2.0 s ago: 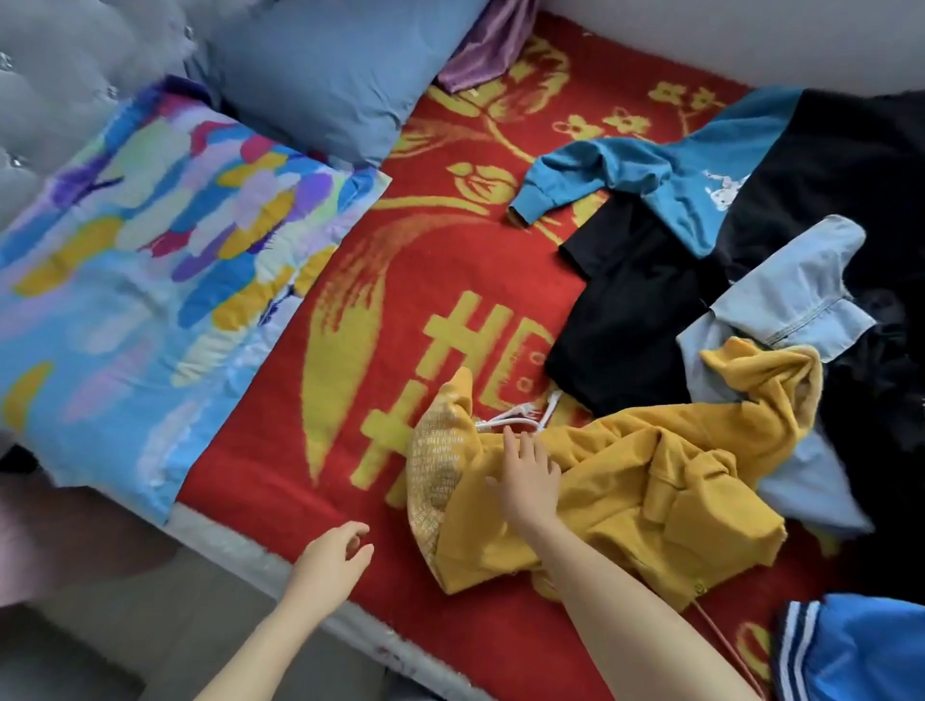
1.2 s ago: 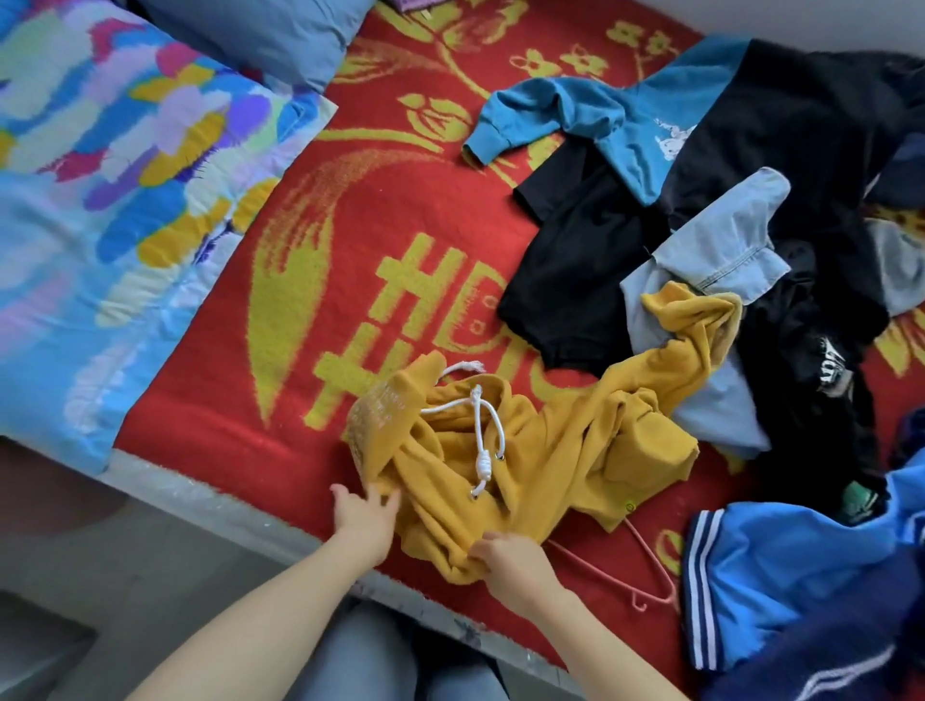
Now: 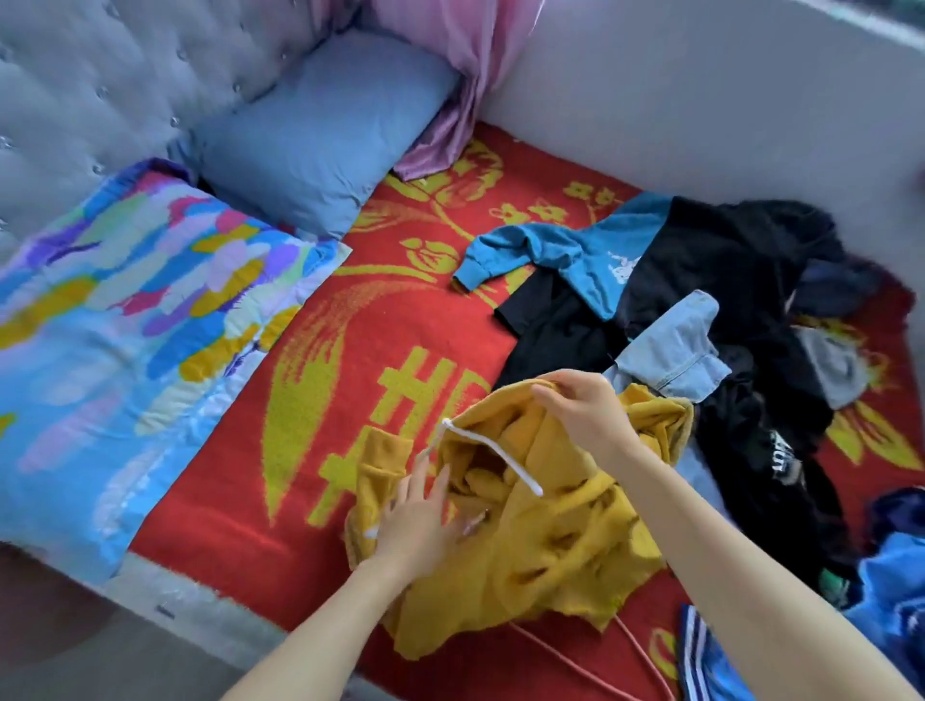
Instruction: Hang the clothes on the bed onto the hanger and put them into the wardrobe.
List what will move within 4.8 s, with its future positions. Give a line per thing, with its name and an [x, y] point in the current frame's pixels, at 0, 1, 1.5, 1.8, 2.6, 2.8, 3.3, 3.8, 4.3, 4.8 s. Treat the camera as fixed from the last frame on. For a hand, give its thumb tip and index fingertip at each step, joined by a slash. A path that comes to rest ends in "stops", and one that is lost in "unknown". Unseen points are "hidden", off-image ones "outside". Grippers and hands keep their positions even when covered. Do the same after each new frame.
yellow hoodie: [513, 520] [585, 515] [521, 542] [516, 529] [540, 508] [540, 506] [542, 493] [534, 551] [567, 613] outside
left hand: [467, 509]/[446, 457] [527, 426]/[546, 416] [526, 374]/[550, 356] [470, 367]/[495, 347] [546, 304]/[578, 288] [555, 287]/[579, 274] [632, 220]/[658, 203] [588, 377]/[623, 318] [620, 571]/[596, 551] [817, 469]/[818, 462]
right hand: [531, 384]/[524, 387] [909, 303]/[909, 302] [594, 422]/[613, 364] [720, 383]/[703, 383] [592, 546]/[595, 475] [592, 547]/[599, 533] [558, 529]/[555, 448] [751, 469]/[751, 485] [820, 480]/[798, 481] [912, 606]/[835, 500]

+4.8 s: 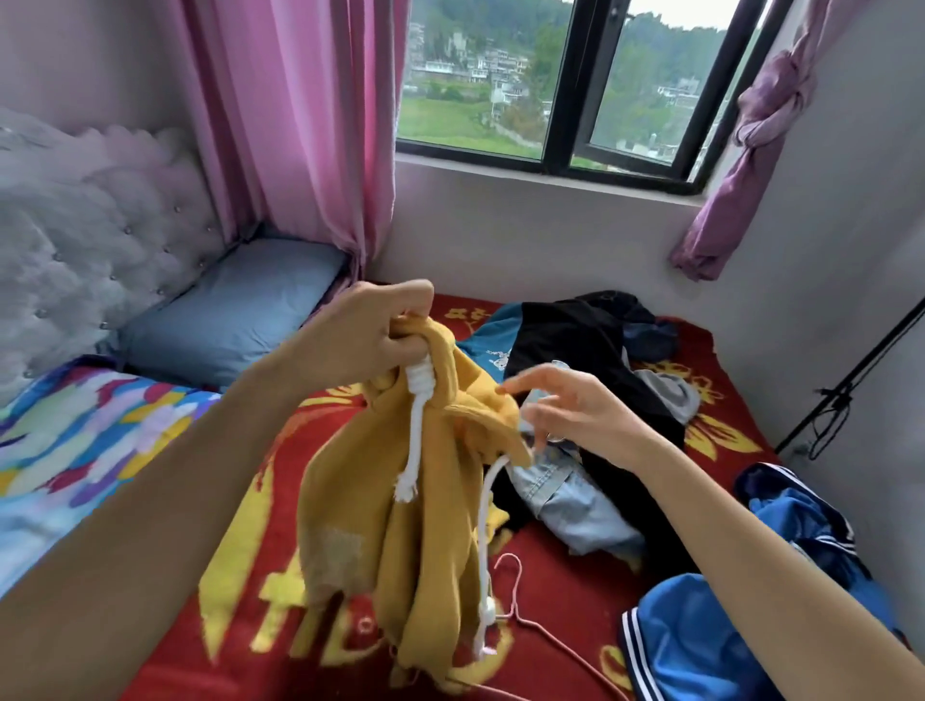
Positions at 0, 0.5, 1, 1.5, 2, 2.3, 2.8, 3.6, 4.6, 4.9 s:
yellow hoodie: [405, 499] [392, 511] [473, 468] [420, 441] [412, 553] [409, 555] [410, 558] [435, 543] [418, 563] [388, 542]
pink hanger: [528, 636] [528, 636] [528, 636] [528, 636] [528, 636] [513, 643] [514, 695] [592, 447] [580, 427] [554, 463]
left hand: [421, 345]/[410, 338] [321, 382]/[323, 367] [473, 434]/[458, 469] [402, 306]/[336, 295] [386, 551]/[365, 542] [371, 639]/[354, 618] [360, 642]/[346, 626] [380, 542]/[366, 525] [449, 450]/[473, 431] [395, 464]/[378, 366]
right hand: [509, 405]/[502, 389] [474, 387]/[512, 370] [495, 330]/[506, 326] [516, 305]/[539, 295] [476, 542]/[467, 503] [545, 631]/[544, 617] [513, 656]/[526, 653] [561, 426]/[594, 452] [556, 378]/[585, 402] [561, 403]/[563, 439]

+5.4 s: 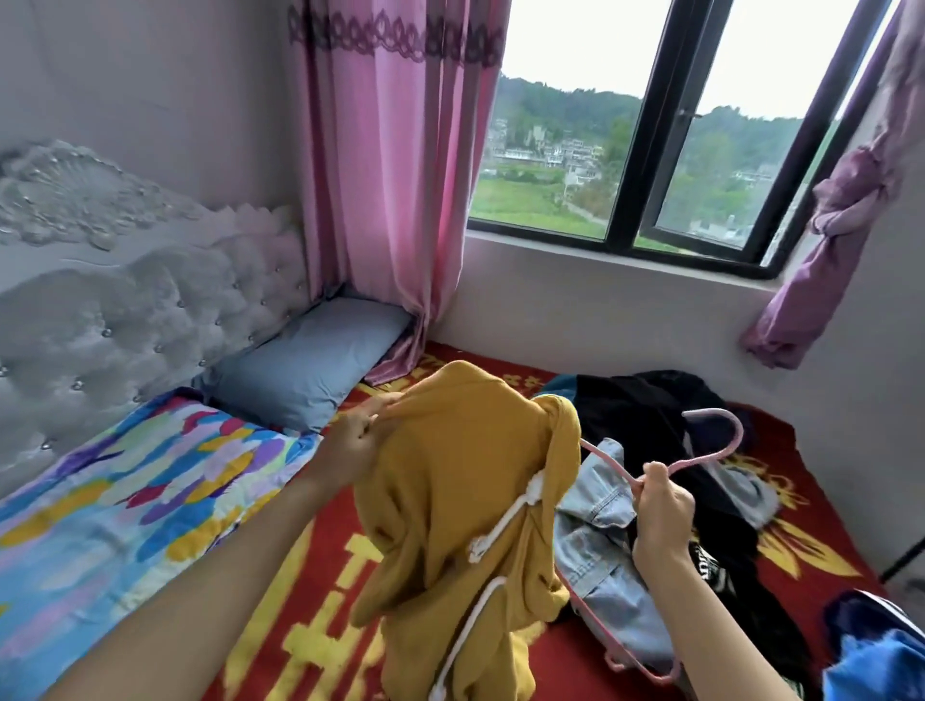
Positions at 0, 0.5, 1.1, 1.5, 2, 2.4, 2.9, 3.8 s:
yellow hoodie: [462, 520] [443, 538] [419, 528] [388, 476] [378, 468] [433, 493] [422, 502] [404, 538]
pink hanger: [607, 513] [596, 500] [546, 431] [532, 341] [452, 320] [410, 328] [422, 350] [421, 404]
left hand: [416, 408]/[422, 395] [477, 396]/[481, 358] [474, 374]/[462, 370] [437, 288]/[434, 299] [351, 291]/[355, 305] [304, 344]/[314, 343] [324, 361]/[335, 365] [341, 419]/[357, 410]
right hand: [639, 466]/[639, 498] [621, 448]/[626, 490] [581, 394]/[573, 388] [539, 492]/[521, 469] [487, 527]/[482, 516] [602, 504]/[631, 475] [596, 519]/[614, 496] [468, 434]/[476, 445]

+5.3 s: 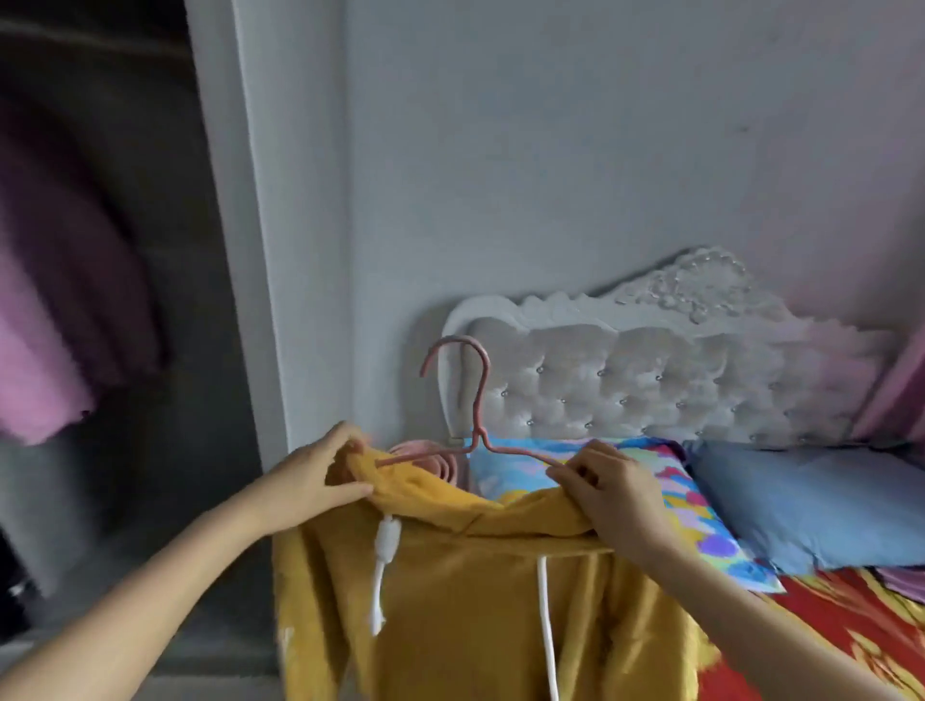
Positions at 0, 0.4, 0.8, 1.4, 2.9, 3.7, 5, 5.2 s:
yellow hoodie: [477, 593] [191, 560] outside outside outside outside stops
pink hanger: [477, 451] [223, 413] [43, 346] outside outside outside stops
blue wire hanger: hidden hidden hidden hidden hidden hidden [198, 105] [180, 154]
left hand: [384, 490]/[394, 456] [3, 467]/[74, 429] outside outside outside outside [58, 212]/[76, 222] [98, 239]/[62, 171]
right hand: [546, 468]/[559, 486] [292, 435]/[319, 442] [85, 369]/[89, 395] outside outside [13, 83]/[49, 117] [231, 157]/[235, 146] [215, 188]/[226, 170]

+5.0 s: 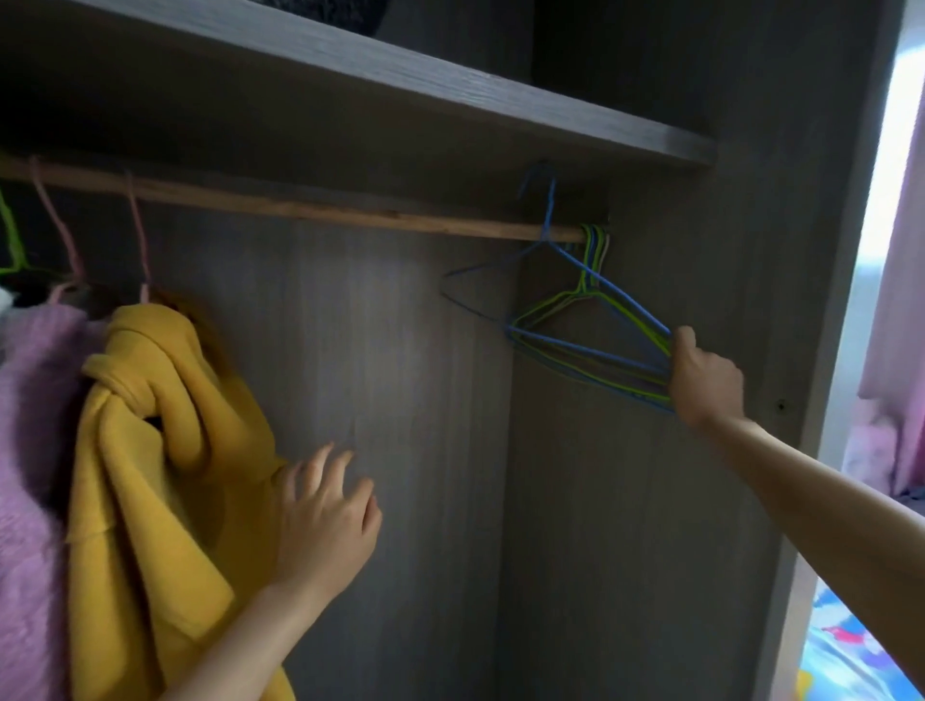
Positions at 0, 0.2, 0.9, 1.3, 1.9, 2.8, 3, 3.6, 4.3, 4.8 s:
blue wire hanger: [556, 296] [517, 360] outside outside outside hidden hidden hidden outside hidden
left hand: [369, 494]/[359, 498] [398, 519]/[380, 422] outside outside outside outside outside outside outside outside
right hand: [690, 368]/[680, 352] [712, 417]/[700, 387] outside unknown

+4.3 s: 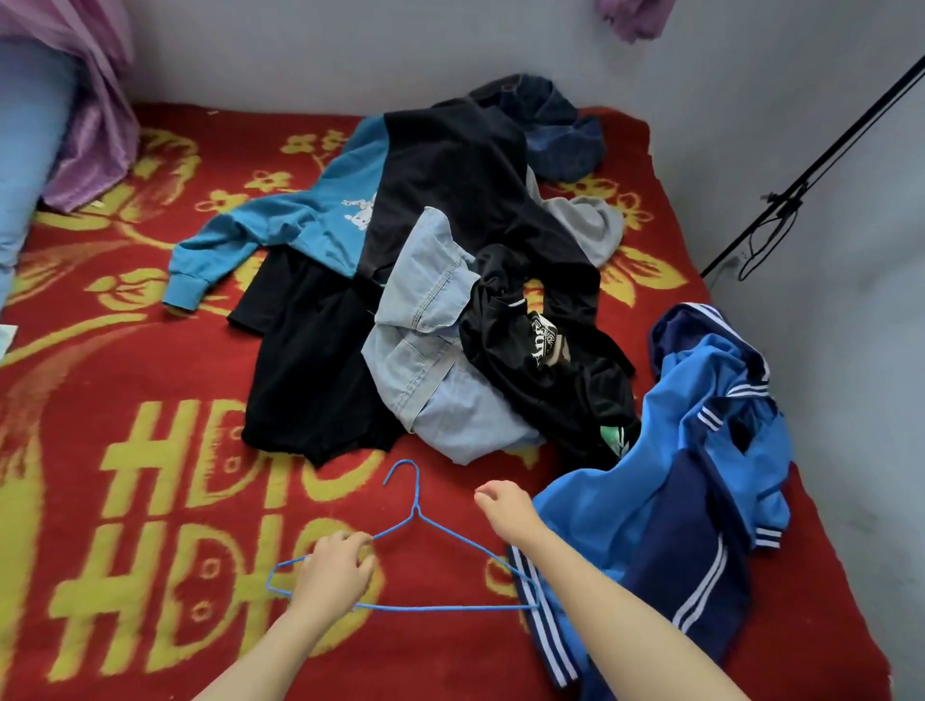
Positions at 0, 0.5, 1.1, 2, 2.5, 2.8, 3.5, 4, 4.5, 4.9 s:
blue wire hanger: [415, 564] [464, 537] stops
black printed T-shirt: [549, 358] [546, 365] [531, 378] [318, 566] [83, 659] outside [93, 677] [143, 638] outside outside
left hand: [374, 547]/[372, 529] [393, 447]/[394, 436] [382, 470]/[388, 456] [252, 548]/[257, 517] outside outside outside [52, 623]/[66, 609] outside outside
right hand: [480, 494]/[480, 506] [606, 383]/[617, 376] [558, 430]/[562, 413] [317, 649]/[294, 580] outside/[157, 666] outside/[93, 691] [84, 663]/[117, 629] [141, 655]/[163, 635] [31, 646]/[43, 534] outside

